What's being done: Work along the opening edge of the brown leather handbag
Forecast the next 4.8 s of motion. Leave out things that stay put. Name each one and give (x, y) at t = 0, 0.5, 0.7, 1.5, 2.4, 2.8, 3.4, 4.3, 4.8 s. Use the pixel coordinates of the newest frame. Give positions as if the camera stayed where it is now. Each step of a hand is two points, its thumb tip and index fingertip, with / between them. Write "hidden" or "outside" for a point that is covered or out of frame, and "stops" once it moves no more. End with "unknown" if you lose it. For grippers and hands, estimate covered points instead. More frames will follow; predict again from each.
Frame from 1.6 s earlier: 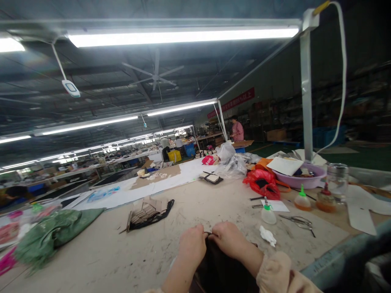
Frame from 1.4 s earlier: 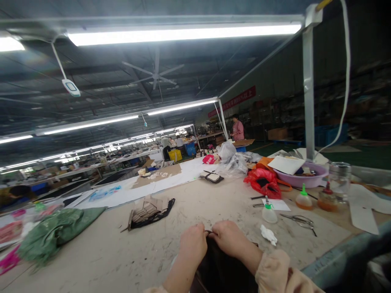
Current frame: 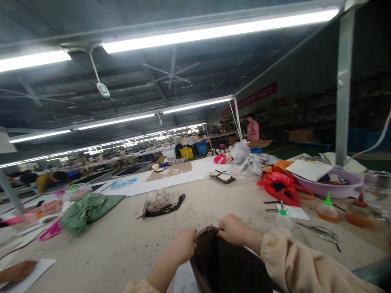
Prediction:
brown leather handbag: (225, 264) (215, 261) (216, 260) (223, 264) (222, 262) (223, 263) (223, 259) (224, 257) (220, 257)
left hand: (193, 244)/(197, 237) (197, 241)/(199, 226) (197, 239)/(202, 231) (215, 246)/(214, 242) (209, 228)/(208, 231) (209, 227)/(208, 231) (211, 225)/(210, 228) (211, 225)/(211, 226) (208, 235)/(207, 224)
right hand: (218, 233)/(220, 235) (223, 232)/(226, 238) (223, 232)/(226, 238) (226, 232)/(225, 236) (217, 231)/(220, 235) (217, 230)/(219, 235) (220, 226)/(220, 233) (217, 229)/(218, 232) (221, 224)/(220, 228)

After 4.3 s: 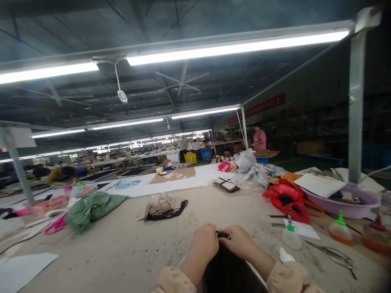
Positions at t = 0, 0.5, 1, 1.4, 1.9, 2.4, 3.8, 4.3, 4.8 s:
brown leather handbag: (227, 270) (223, 269) (212, 269) (216, 269) (218, 269) (221, 271) (220, 270) (222, 269) (223, 268)
left hand: (215, 234)/(215, 235) (211, 244)/(211, 233) (192, 248)/(200, 237) (204, 241)/(206, 240) (207, 238)/(208, 240) (207, 236)/(209, 239) (208, 235)/(208, 237) (208, 233)/(209, 235) (208, 232)/(207, 233)
right hand: (221, 239)/(222, 243) (225, 234)/(225, 239) (221, 236)/(219, 241) (222, 236)/(221, 240) (223, 236)/(222, 242) (223, 236)/(223, 240) (218, 233)/(216, 237) (218, 232)/(216, 235) (216, 236)/(217, 235)

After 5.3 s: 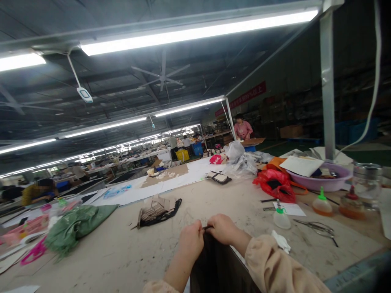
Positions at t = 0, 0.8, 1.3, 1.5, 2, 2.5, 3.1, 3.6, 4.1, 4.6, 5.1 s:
left hand: (200, 231)/(201, 232) (202, 231)/(205, 233) (195, 242)/(195, 228) (196, 241)/(196, 230) (199, 235)/(198, 234) (194, 239)/(197, 235) (195, 235)/(195, 231) (198, 237)/(199, 232) (198, 233)/(200, 231) stops

